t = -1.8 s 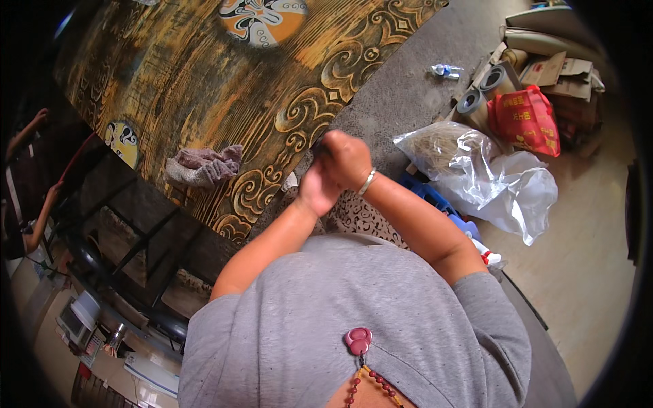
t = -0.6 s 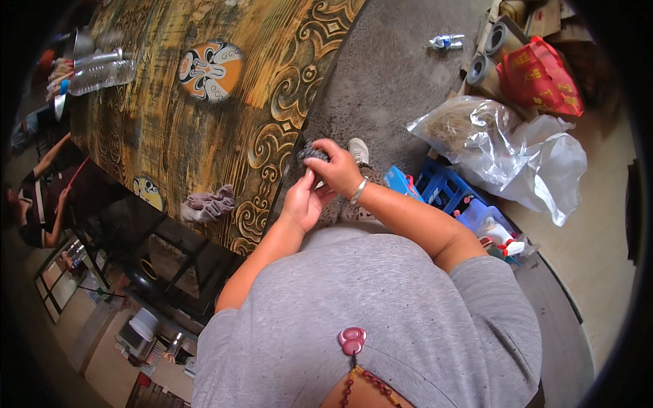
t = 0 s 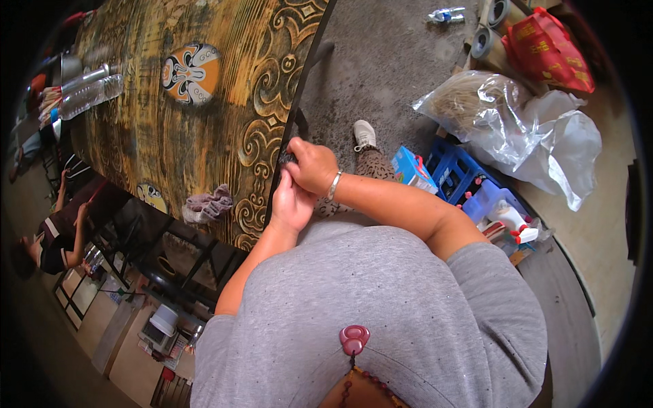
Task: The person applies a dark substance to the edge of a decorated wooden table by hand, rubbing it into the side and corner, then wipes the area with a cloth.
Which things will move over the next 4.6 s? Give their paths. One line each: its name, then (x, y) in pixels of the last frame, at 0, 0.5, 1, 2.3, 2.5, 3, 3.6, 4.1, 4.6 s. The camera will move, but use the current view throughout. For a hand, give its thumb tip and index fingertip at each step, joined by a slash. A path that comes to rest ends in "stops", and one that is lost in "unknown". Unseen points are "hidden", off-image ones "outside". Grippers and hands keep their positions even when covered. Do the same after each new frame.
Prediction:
dark steel wool scrubber: (289, 157) (287, 151) (314, 120) (313, 95) (311, 109) (301, 100) (303, 91) (299, 88) (295, 104)
left hand: (283, 168)/(307, 159) (284, 159)/(306, 151) (304, 163)/(312, 162) (299, 99)/(311, 81) (299, 113)/(304, 101) (313, 125)/(310, 111) (293, 113)/(315, 107) (303, 110)/(323, 101) (302, 128)/(322, 119)
right hand: (289, 162)/(293, 149) (289, 155)/(293, 141) (311, 127)/(315, 113) (300, 99)/(305, 82) (297, 117)/(307, 97) (297, 114)/(305, 95) (298, 95)/(309, 84) (296, 96)/(305, 83) (291, 113)/(298, 101)

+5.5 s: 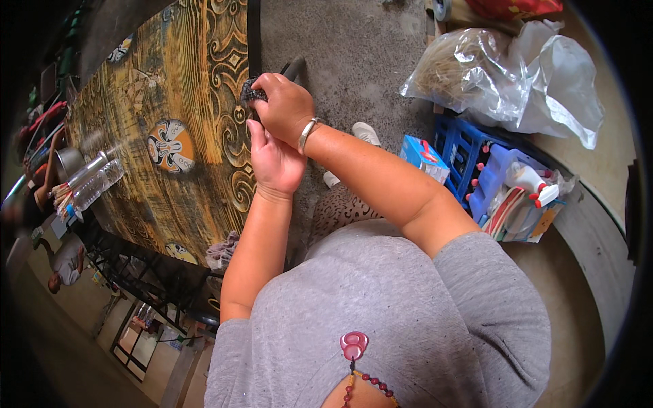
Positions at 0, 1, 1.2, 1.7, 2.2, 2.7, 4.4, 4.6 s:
dark steel wool scrubber: (253, 93) (271, 100) (265, 109) (256, 95) (257, 118) (265, 127) (259, 96) (256, 69)
left hand: (249, 124)/(281, 101) (267, 132)/(290, 114) (260, 129)/(289, 110) (256, 125)/(285, 104) (253, 145)/(288, 128) (260, 150)/(290, 133) (262, 106)/(285, 106) (256, 88)/(274, 79)
right hand: (255, 104)/(259, 90) (269, 107)/(269, 93) (263, 111)/(265, 99) (256, 106)/(263, 93) (255, 126)/(262, 112) (261, 136)/(273, 120) (256, 93)/(261, 85) (251, 67)/(260, 60)

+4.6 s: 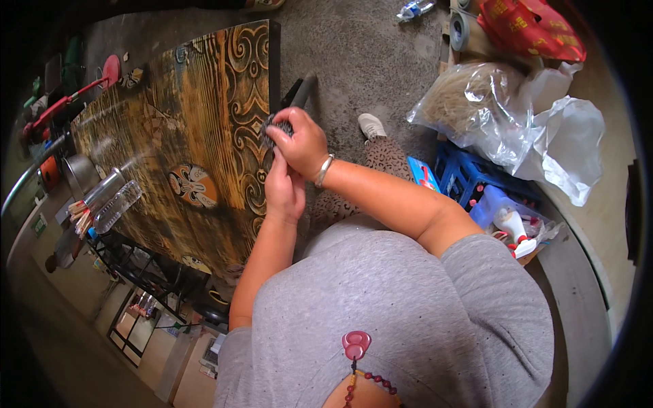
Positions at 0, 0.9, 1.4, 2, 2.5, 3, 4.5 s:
dark steel wool scrubber: (276, 131) (278, 147) (271, 130) (277, 172) (292, 165) (296, 155) (284, 103)
left hand: (276, 148)/(292, 135) (278, 160)/(299, 144) (282, 144)/(304, 128) (290, 182)/(311, 164) (291, 179)/(309, 163) (295, 173)/(313, 159) (284, 117)/(306, 104)
right hand: (271, 130)/(280, 121) (275, 151)/(282, 140) (270, 134)/(277, 125) (276, 178)/(281, 168) (286, 166)/(294, 154) (288, 155)/(297, 143) (276, 100)/(286, 91)

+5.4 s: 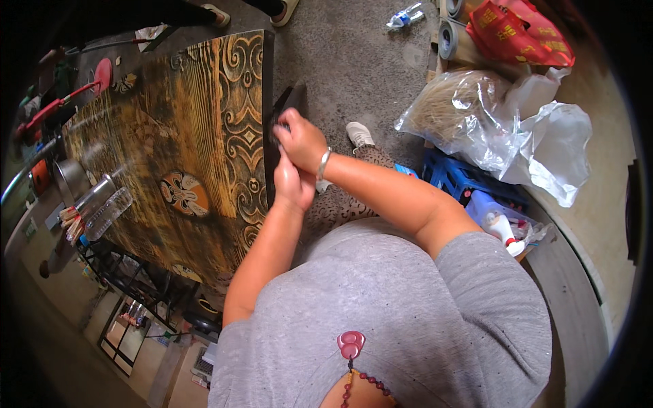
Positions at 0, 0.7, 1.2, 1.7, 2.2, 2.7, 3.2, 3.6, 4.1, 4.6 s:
dark steel wool scrubber: (279, 130) (269, 122) (266, 107) (263, 100) (274, 83) (283, 66) (279, 147) (281, 90) (275, 79) (266, 113)
left hand: (281, 142)/(302, 130) (285, 165)/(300, 165) (269, 191)/(277, 190) (259, 203)/(268, 201) (273, 117)/(280, 88) (272, 68)/(275, 60) (271, 148)/(276, 138) (271, 89)/(274, 85) (263, 78)/(268, 72) (254, 112)/(260, 103)
right hand: (276, 128)/(282, 122) (262, 127)/(274, 114) (260, 109)/(271, 96) (261, 102)/(272, 89) (269, 108)/(276, 83) (279, 74)/(277, 52) (279, 151)/(277, 134) (275, 97)/(274, 82) (274, 84)/(271, 67) (270, 118)/(266, 102)

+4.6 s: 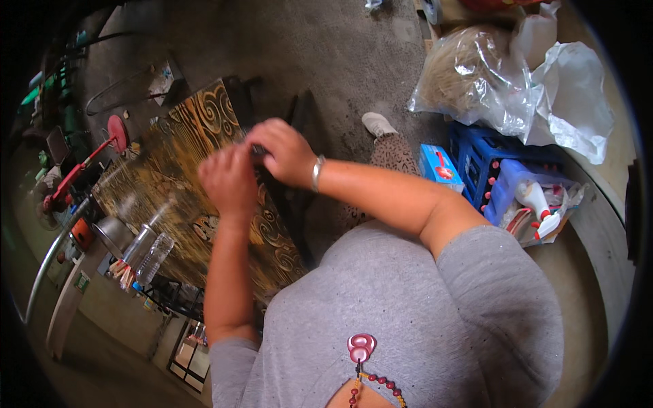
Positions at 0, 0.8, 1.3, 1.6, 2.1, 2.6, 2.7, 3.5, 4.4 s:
dark steel wool scrubber: (257, 150) (244, 103) (286, 194) (301, 226) (274, 143) (270, 138) (253, 88) (268, 124) (328, 252)
left hand: (245, 154)/(248, 144) (234, 108)/(232, 98) (282, 203)/(279, 198) (299, 238)/(297, 234) (275, 164)/(273, 156) (305, 239)/(304, 235) (308, 236)/(307, 232) (302, 254)/(305, 249) (305, 293)/(308, 290)
right hand: (264, 152)/(253, 141) (249, 109)/(239, 96) (296, 197)/(285, 187) (311, 228)/(299, 220) (275, 142)/(269, 126) (267, 153)/(269, 134) (249, 103)/(258, 87) (264, 132)/(264, 117) (330, 256)/(324, 245)

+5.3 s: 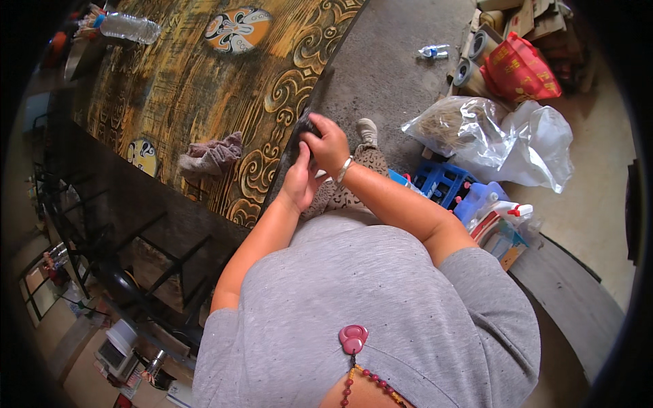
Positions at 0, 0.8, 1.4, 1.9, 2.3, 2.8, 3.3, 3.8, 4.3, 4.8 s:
dark steel wool scrubber: (308, 128) (316, 119) (314, 120) (320, 106) (311, 132) (299, 172) (288, 200) (310, 153) (328, 109) (318, 111)
left hand: (303, 144)/(320, 141) (313, 141)/(328, 135) (313, 147)/(330, 143) (313, 129)/(332, 126) (305, 146)/(319, 140) (303, 182)/(308, 173) (294, 209)/(299, 199) (311, 166)/(321, 159) (329, 120)/(337, 116) (323, 124)/(330, 121)
right hand: (307, 133)/(312, 114) (318, 132)/(319, 110) (318, 142)/(312, 118) (317, 122)/(321, 98) (312, 133)/(317, 116) (297, 173)/(300, 163) (287, 203)/(291, 192) (308, 154)/(312, 143) (326, 107)/(330, 99) (318, 110)/(321, 107)

